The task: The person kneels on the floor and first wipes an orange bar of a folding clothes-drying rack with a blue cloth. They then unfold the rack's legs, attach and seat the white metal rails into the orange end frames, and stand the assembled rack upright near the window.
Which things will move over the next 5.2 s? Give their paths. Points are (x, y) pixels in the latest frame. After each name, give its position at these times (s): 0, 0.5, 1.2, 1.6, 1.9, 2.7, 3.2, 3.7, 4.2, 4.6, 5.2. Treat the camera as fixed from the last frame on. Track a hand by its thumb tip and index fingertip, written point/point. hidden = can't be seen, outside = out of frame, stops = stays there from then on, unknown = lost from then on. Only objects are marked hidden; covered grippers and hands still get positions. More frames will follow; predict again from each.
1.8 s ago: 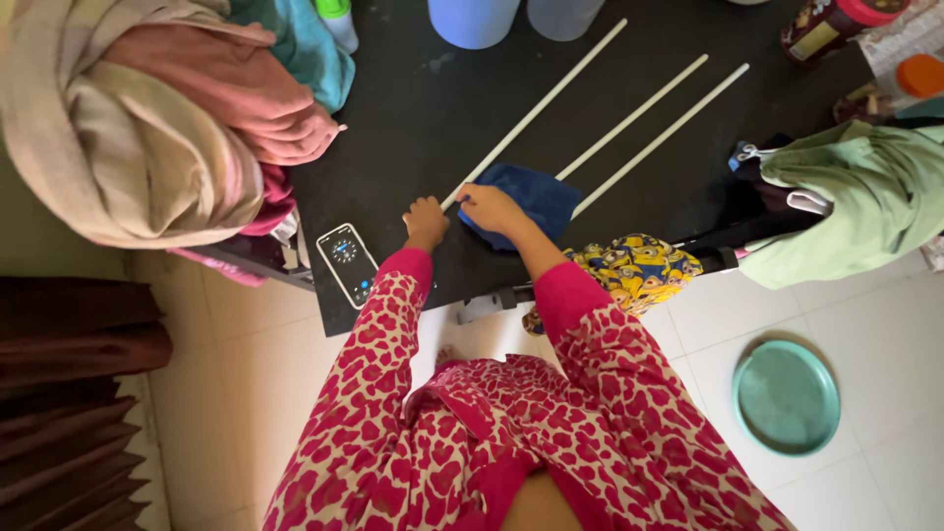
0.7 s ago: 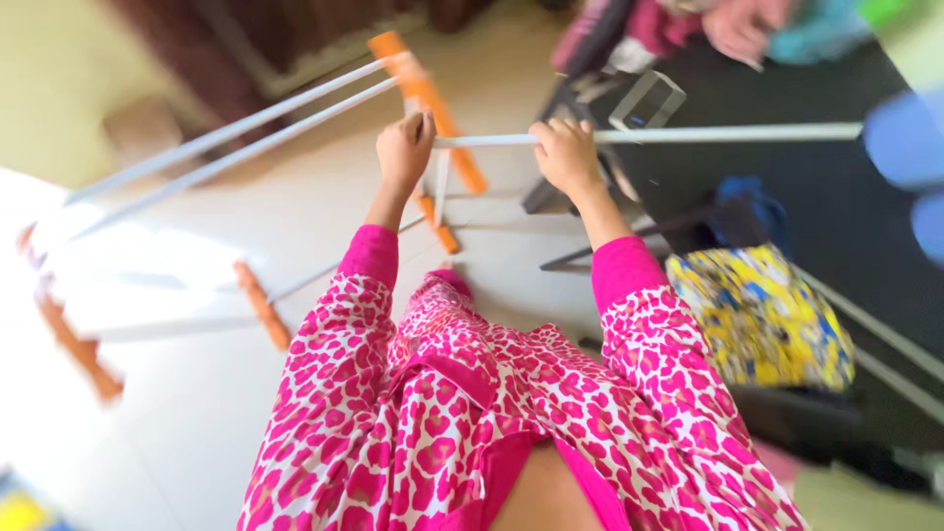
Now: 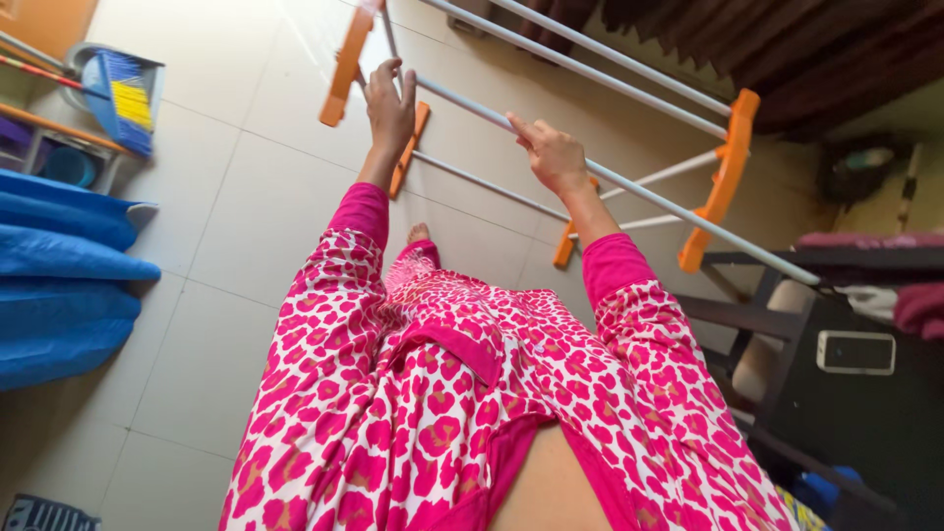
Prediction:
white metal rail: (605, 174) (580, 177) (566, 163) (578, 160) (549, 163) (555, 172) (560, 175) (565, 177) (606, 102) stops
orange and white drying rack: (538, 125) (550, 148) (551, 146) (559, 151) (558, 140) (561, 145) (563, 148) (579, 162) (604, 102) stops
left hand: (412, 73)/(398, 60) (378, 93)/(357, 62) (378, 106)/(357, 80) (377, 116)/(357, 91) (375, 117)/(353, 92) (365, 83)/(374, 106) (361, 75)/(373, 104) (375, 73)/(378, 85) (481, 61)/(489, 54) (677, 135)/(685, 129) outside
right hand: (518, 140)/(509, 116) (487, 135)/(481, 118) (476, 135)/(465, 116) (479, 134)/(469, 119) (470, 129)/(463, 134) (422, 128)/(426, 119) (414, 112)/(422, 120) (414, 105)/(429, 118) (489, 79)/(498, 55) (676, 147)/(686, 131) outside

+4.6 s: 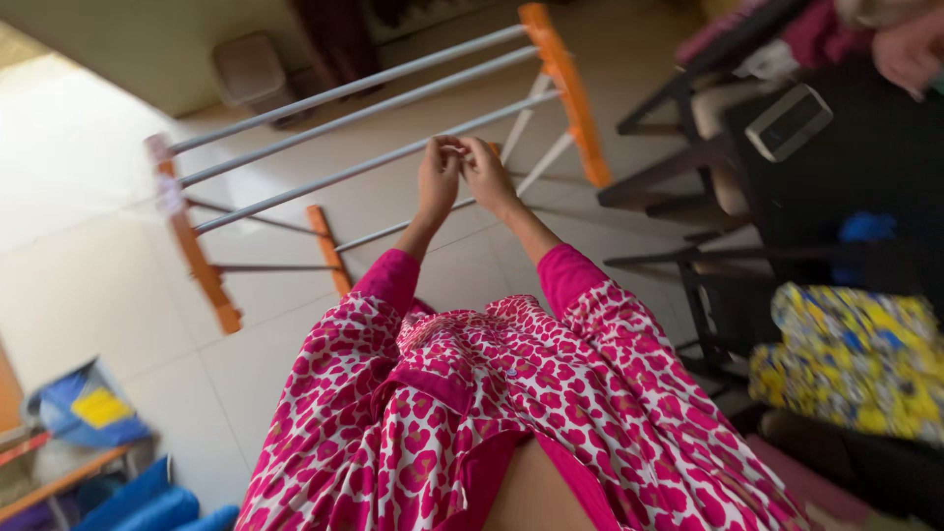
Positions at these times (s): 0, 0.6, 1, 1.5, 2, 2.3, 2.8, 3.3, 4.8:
white metal rail: hidden outside outside outside outside outside outside outside (346, 250)
left hand: (452, 153)/(454, 144) (858, 195)/(855, 206) outside outside outside outside outside outside (244, 249)/(268, 250)
right hand: (461, 160)/(457, 145) (836, 202)/(836, 194) outside outside outside outside outside outside (289, 256)/(263, 239)

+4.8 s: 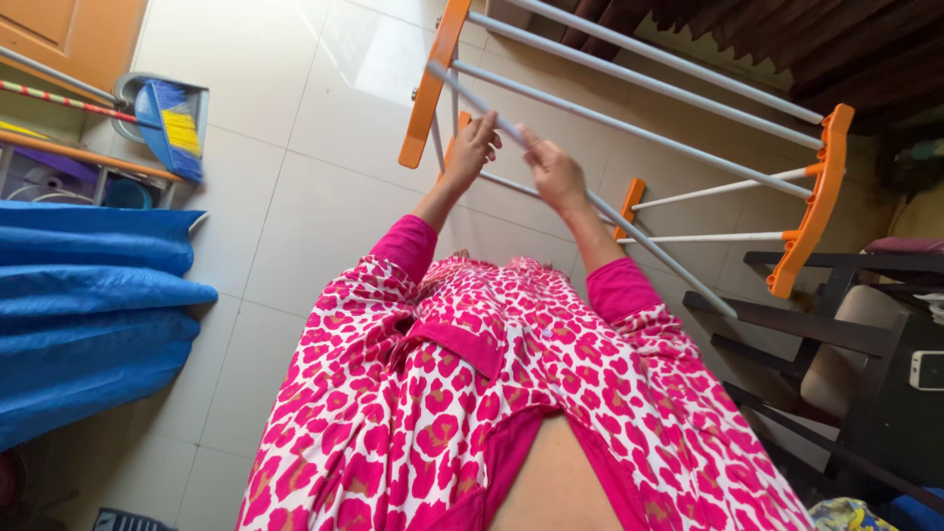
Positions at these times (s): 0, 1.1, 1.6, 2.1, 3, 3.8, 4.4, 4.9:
white metal rail: (586, 193) (641, 204) (615, 208) (609, 206) (605, 168) stops
orange and white drying rack: (627, 140) (636, 157) (633, 153) (633, 162) (627, 111) stops
left hand: (488, 117)/(499, 131) (444, 134)/(430, 89) (440, 139)/(427, 93) (438, 145)/(424, 99) (591, 147)/(595, 129) (895, 464)/(921, 459) outside outside
right hand: (525, 155)/(520, 125) (534, 168)/(529, 147) (523, 163)/(517, 156) (504, 152)/(502, 157) (597, 140)/(601, 119) outside/(937, 456) outside outside

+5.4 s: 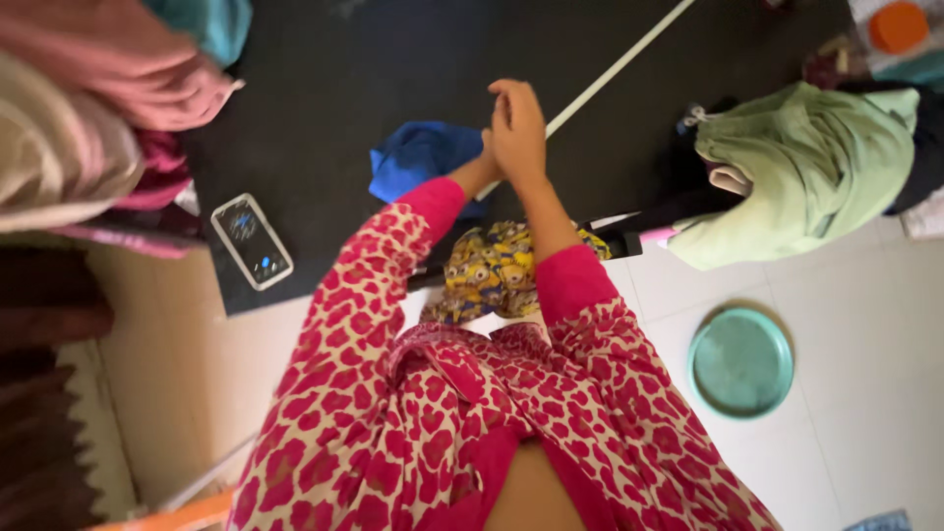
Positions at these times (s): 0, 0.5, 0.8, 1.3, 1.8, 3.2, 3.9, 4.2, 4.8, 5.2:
white metal rail: (590, 91) (361, 146) (251, 327) (251, 529) outside outside outside outside outside outside
orange and white drying rack: (177, 513) (177, 513) (177, 513) (177, 513) (177, 513) outside outside stops
left hand: (531, 160)/(526, 152) (356, 202)/(342, 204) (290, 358)/(274, 371) outside outside outside outside stops
right hand: (502, 100)/(496, 87) (422, 126)/(408, 101) (287, 303)/(231, 307) outside outside outside outside outside outside outside

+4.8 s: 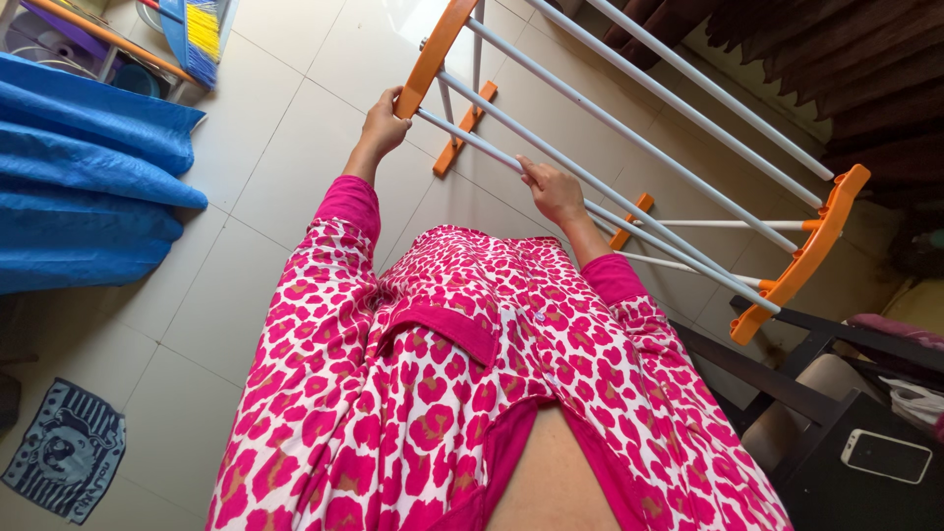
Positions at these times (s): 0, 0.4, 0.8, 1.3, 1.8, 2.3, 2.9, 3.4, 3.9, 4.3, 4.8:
white metal rail: (594, 208) (594, 210) (594, 206) (603, 203) (585, 233) (597, 240) (584, 247) (626, 241) (631, 254) (606, 221) (627, 225)
orange and white drying rack: (627, 145) (626, 147) (621, 148) (618, 155) (628, 163) (642, 168) (644, 177) (682, 166) (676, 169) (660, 143) (671, 144)
left hand: (408, 122)/(400, 88) (407, 122)/(399, 87) (402, 125)/(397, 90) (403, 127)/(396, 102) (411, 92)/(407, 106) (429, 92)/(442, 114) (438, 94)/(443, 117) (552, 126)/(573, 105) (724, 277)/(734, 283) (740, 313)/(753, 295) (771, 321)/(780, 314)
right hand: (523, 177)/(517, 157) (521, 177)/(515, 158) (519, 175)/(514, 156) (515, 174)/(514, 162) (502, 197)/(512, 183) (496, 192)/(494, 172) (488, 183)/(488, 179) (591, 211)/(599, 195) (799, 337)/(817, 336) (793, 332)/(788, 319) (799, 330)/(793, 317)

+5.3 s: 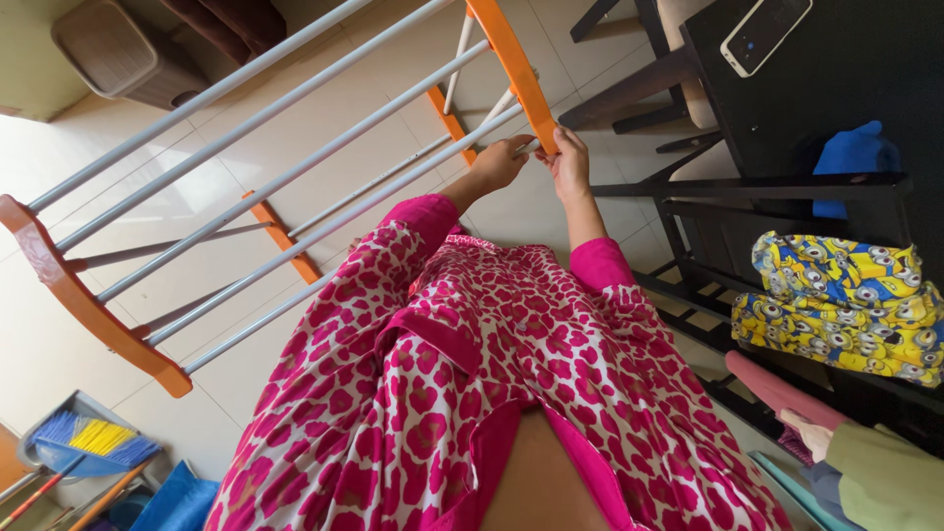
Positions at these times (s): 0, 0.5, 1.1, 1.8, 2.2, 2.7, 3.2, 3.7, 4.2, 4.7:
white metal rail: (351, 263) (351, 262) (350, 263) (348, 264) (343, 270) (323, 282) stops
left hand: (526, 157)/(531, 139) (528, 156)/(533, 137) (529, 155)/(535, 140) (527, 154)/(529, 136) (523, 154)/(522, 136) (507, 128)/(496, 108) (510, 114)/(506, 102) (510, 114)/(508, 104) (508, 116)/(506, 106) (513, 112)/(512, 112)
right hand: (560, 129)/(547, 124) (560, 129)/(548, 125) (557, 129)/(544, 125) (549, 130)/(539, 127) (549, 130)/(541, 123) (537, 93)/(535, 76) (531, 93)/(532, 74) (536, 78)/(527, 66) stops

